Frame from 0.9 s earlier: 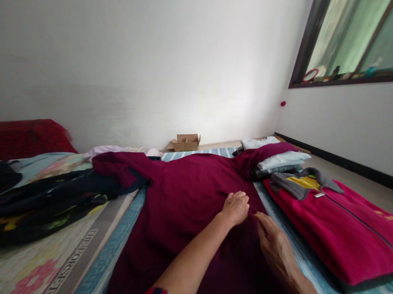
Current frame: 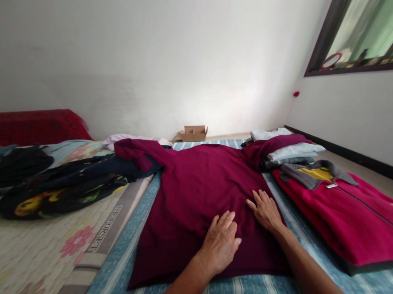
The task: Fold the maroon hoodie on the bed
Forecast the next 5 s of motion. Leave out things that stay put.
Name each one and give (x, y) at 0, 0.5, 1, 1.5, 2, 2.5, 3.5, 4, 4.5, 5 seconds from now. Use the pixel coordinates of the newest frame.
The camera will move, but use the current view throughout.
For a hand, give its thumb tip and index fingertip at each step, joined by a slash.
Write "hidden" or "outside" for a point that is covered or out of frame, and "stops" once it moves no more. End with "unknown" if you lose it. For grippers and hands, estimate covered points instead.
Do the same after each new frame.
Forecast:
left hand: (239, 240)/(240, 228) (232, 237)/(235, 232) (231, 230)/(236, 229) (234, 207)/(232, 204) (233, 206)/(232, 206) (231, 203)/(233, 207) (233, 212)/(230, 214) (228, 205)/(230, 212) (232, 213)/(231, 216) (228, 207)/(231, 214)

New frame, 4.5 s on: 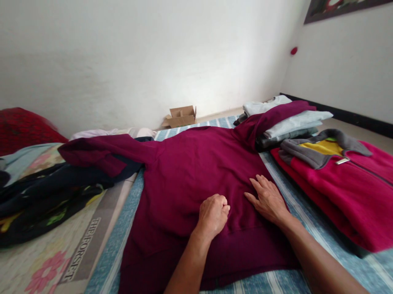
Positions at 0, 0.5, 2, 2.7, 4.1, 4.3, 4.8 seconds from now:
left hand: (227, 207)/(227, 211) (223, 201)/(227, 208) outside (206, 259)/(209, 267) (206, 260)/(209, 265) (204, 261)/(211, 265) (195, 264)/(201, 275)

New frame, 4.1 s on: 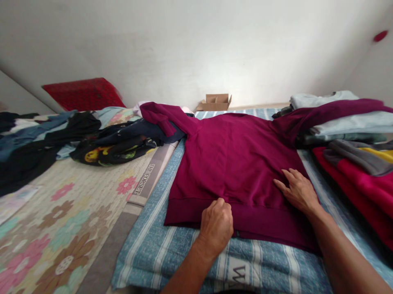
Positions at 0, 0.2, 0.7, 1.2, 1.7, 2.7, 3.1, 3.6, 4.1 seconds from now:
left hand: (228, 212)/(229, 217) (227, 212)/(230, 218) (219, 211)/(223, 220) (227, 211)/(229, 216) (224, 213)/(228, 218) (228, 212)/(231, 215) (218, 217)/(222, 224) (184, 246)/(182, 259) (220, 219)/(223, 226)

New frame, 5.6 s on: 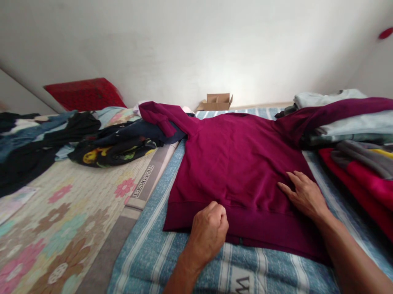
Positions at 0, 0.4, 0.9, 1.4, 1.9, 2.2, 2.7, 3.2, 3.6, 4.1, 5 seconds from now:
left hand: (219, 215)/(223, 223) (214, 194)/(218, 200) (221, 176)/(223, 181) (223, 177)/(225, 182) (220, 175)/(221, 182) (224, 177)/(224, 183) (218, 177)/(220, 183) (210, 225)/(203, 236) (225, 210)/(232, 205) (219, 214)/(226, 207) (218, 216)/(225, 209)
right hand: (280, 183)/(287, 173) (280, 184)/(286, 174) (279, 183)/(286, 174) (279, 183)/(286, 174) (280, 183)/(286, 174) (280, 183)/(285, 174) (280, 183)/(285, 173) (280, 184)/(286, 174) (269, 188)/(267, 180) (229, 197)/(227, 199) (232, 197)/(229, 200)

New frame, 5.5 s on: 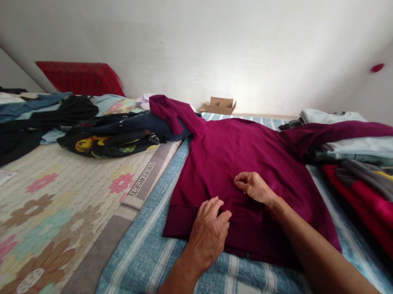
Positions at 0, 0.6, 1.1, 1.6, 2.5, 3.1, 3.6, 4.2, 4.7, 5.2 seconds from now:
left hand: (223, 222)/(231, 216) (223, 223)/(232, 215) (223, 224)/(231, 217) (224, 223)/(232, 216) (220, 216)/(225, 206) (195, 212)/(198, 209) (197, 234)/(205, 220) (188, 234)/(201, 223) (184, 233)/(196, 222) (178, 232)/(186, 218)
right hand: (237, 184)/(236, 187) (232, 185)/(231, 189) (238, 181)/(235, 185) (235, 184)/(235, 190) (230, 230)/(232, 231) unknown

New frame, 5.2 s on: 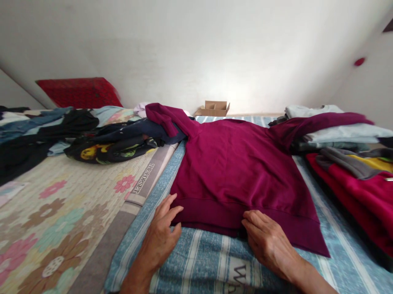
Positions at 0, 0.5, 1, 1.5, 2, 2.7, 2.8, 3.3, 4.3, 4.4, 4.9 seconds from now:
left hand: (176, 221)/(183, 210) (176, 222)/(181, 209) (173, 223)/(178, 214) (166, 223)/(175, 215) (161, 224)/(166, 224) (196, 200)/(197, 192) (217, 195)/(218, 187) (220, 200)/(209, 182) (221, 199)/(204, 182) unknown
right hand: (253, 230)/(241, 229) (253, 232)/(240, 230) (253, 237)/(241, 236) (253, 238)/(241, 239) (253, 238)/(239, 234) (250, 236)/(239, 238) (249, 236)/(240, 241) (244, 233)/(241, 237) (250, 218)/(252, 200) (249, 221)/(253, 199) (254, 220)/(260, 198)

